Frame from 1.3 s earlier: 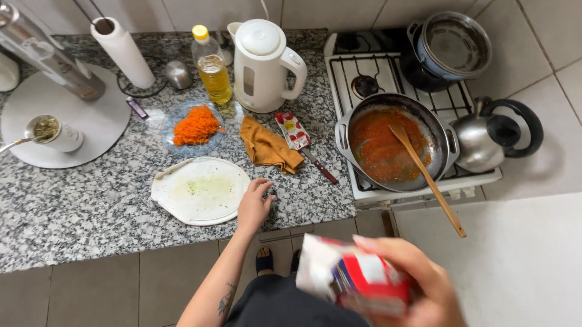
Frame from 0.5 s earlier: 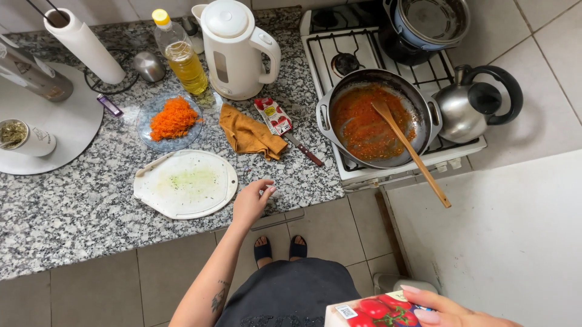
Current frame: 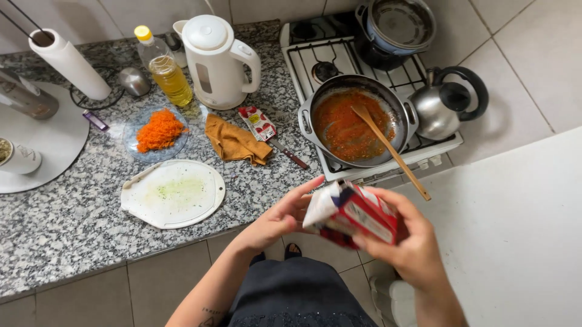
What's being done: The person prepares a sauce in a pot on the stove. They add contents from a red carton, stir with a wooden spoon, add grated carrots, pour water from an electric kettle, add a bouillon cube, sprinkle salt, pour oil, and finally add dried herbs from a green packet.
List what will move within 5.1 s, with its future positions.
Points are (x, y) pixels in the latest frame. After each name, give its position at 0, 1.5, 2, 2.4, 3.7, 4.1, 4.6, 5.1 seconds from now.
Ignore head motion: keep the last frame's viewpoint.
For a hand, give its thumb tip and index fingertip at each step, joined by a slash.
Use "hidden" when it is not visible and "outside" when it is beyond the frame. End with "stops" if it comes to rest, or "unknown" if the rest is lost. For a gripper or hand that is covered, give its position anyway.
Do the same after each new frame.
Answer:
red tomato sauce carton: (353, 216) (397, 138) (389, 157) (397, 124) (386, 135) (402, 143) (408, 151) (398, 144)
left hand: (297, 222)/(324, 178) (241, 248)/(246, 241) (250, 243)/(254, 238) (245, 246)/(250, 240) (245, 250)/(250, 244) (246, 251)/(250, 245) (252, 246)/(257, 241) (274, 236)/(277, 228)
right hand: (351, 248)/(370, 193) (389, 141)/(409, 130) (385, 159)/(399, 149) (389, 125)/(412, 119) (383, 136)/(403, 130) (401, 144)/(422, 138) (407, 153)/(428, 150) (400, 155)/(420, 146)

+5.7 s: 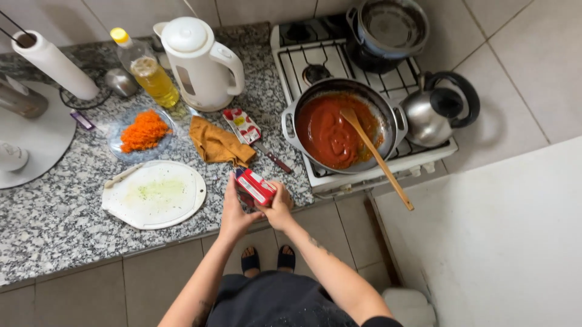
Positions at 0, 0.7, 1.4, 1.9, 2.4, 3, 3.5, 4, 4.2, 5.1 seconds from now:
wooden spoon: (377, 158) (377, 158) (377, 158) (377, 158) (374, 150) (387, 151) (387, 153) (378, 147) (382, 155) (382, 155)
clear glass plate: (141, 135) (141, 135) (141, 135) (138, 131) (138, 139) (324, 97) (356, 95) (352, 96) (365, 89) (367, 78)
pile of grated carrots: (145, 133) (145, 133) (145, 133) (143, 132) (145, 142) (317, 104) (340, 123) (332, 128) stops
left hand: (267, 215)/(232, 170) (256, 222)/(214, 190) (133, 179)/(132, 174) (118, 150)/(112, 148) (110, 160)/(104, 154) (304, 90)/(307, 76) (340, 90)/(354, 75) (337, 83)/(343, 70) (346, 82)/(352, 70) (348, 74)/(358, 58)
right hand: (254, 207)/(271, 183) (350, 191)/(347, 195) (357, 195)/(354, 204) (348, 212)/(347, 209) (382, 174)/(397, 172) (409, 175)/(411, 174) (411, 177)/(414, 175) (391, 149)/(399, 134) (361, 96)/(378, 73) (345, 115)/(358, 91)

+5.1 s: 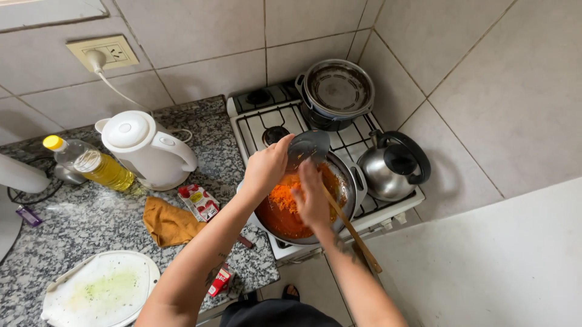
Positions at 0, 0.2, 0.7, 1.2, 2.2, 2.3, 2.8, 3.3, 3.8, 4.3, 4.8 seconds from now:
clear glass plate: (306, 151) (313, 148) (315, 145) (282, 144) (64, 238) (64, 234) (74, 222) (84, 223) stops
white electric kettle: (147, 151) (147, 151) (147, 151) (147, 151) (147, 151) (147, 151) (150, 145) (291, 206) (326, 276) (328, 294) (314, 282)
left hand: (284, 151)/(292, 135) (289, 152)/(297, 135) (290, 149)/(299, 129) (262, 147)/(265, 127) (37, 264)/(28, 257) (36, 257)/(29, 251) (45, 242)/(41, 236) (59, 241)/(56, 238) (45, 242)/(27, 237) (81, 244)/(82, 237) (92, 259)/(99, 254)
right hand: (288, 189)/(300, 162) (293, 176)/(313, 150) (285, 188)/(298, 165) (313, 184)/(306, 176) (234, 172)/(232, 153) (191, 169)/(197, 142) (170, 153)/(182, 139) (324, 223)/(345, 230) (348, 274)/(365, 302) (342, 285)/(360, 307) (325, 271)/(353, 296)

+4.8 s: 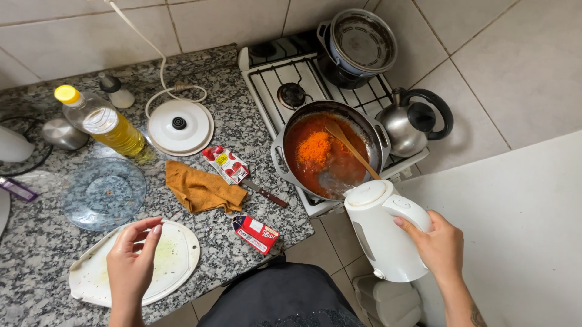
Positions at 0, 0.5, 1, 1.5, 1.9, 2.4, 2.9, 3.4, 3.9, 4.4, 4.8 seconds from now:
white electric kettle: (386, 231) (384, 224) (383, 208) (376, 182) (381, 180) (384, 198) (395, 215) (399, 212) (392, 195) (360, 168) (371, 174)
left hand: (158, 229)/(160, 223) (161, 237)/(164, 230) (162, 242)/(167, 237) (144, 259)/(150, 253) (140, 264)/(147, 257) (146, 258)/(153, 252) (159, 251)/(165, 245) (157, 251)/(163, 245) (149, 260)/(155, 254) (128, 278)/(136, 271) (135, 270)/(142, 263)
right hand: (398, 220)/(428, 238) (393, 210)/(414, 219) (390, 189)/(410, 194) (381, 158)/(405, 165) (384, 153)/(407, 159) (386, 170)/(408, 175) (390, 187)/(417, 187) (393, 183)/(422, 182) (378, 167)/(404, 161) (345, 142)/(374, 137) (354, 149)/(379, 143)

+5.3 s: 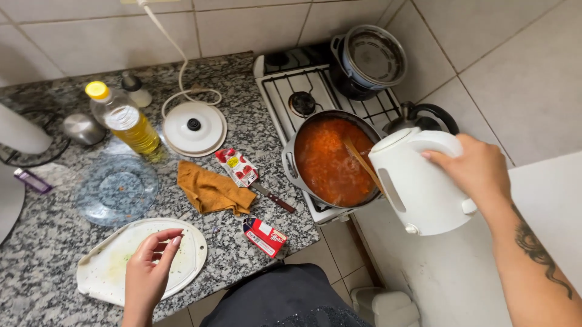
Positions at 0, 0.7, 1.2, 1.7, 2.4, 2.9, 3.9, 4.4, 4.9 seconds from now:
white electric kettle: (419, 182) (313, 85) (198, 109) (191, 108) stops
flattened tomato-print carton: (236, 167) (236, 167) (236, 167) (236, 167) (236, 167) (236, 167) (382, 308) outside outside
left hand: (177, 240)/(183, 234) (173, 245)/(181, 240) (97, 317)/(107, 307) outside (227, 306)/(230, 304) (226, 204)/(225, 200) (391, 316)/(380, 313) (404, 320)/(400, 306) (404, 313)/(396, 306)
right hand: (425, 154)/(450, 159) (343, 127)/(363, 105) (227, 123)/(236, 106) (216, 167)/(208, 162) (234, 223)/(249, 200) (283, 254)/(289, 226) outside/(388, 319) outside outside

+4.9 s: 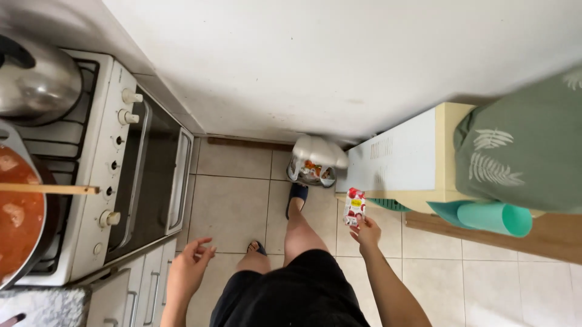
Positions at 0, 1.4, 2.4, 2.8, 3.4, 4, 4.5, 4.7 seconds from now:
white cutlery drawer: (109, 304) (109, 304) outside outside stops
left hand: (212, 248)/(211, 243) outside outside outside outside outside outside outside
right hand: (358, 216)/(360, 216) (247, 186)/(258, 186) outside outside outside outside outside outside

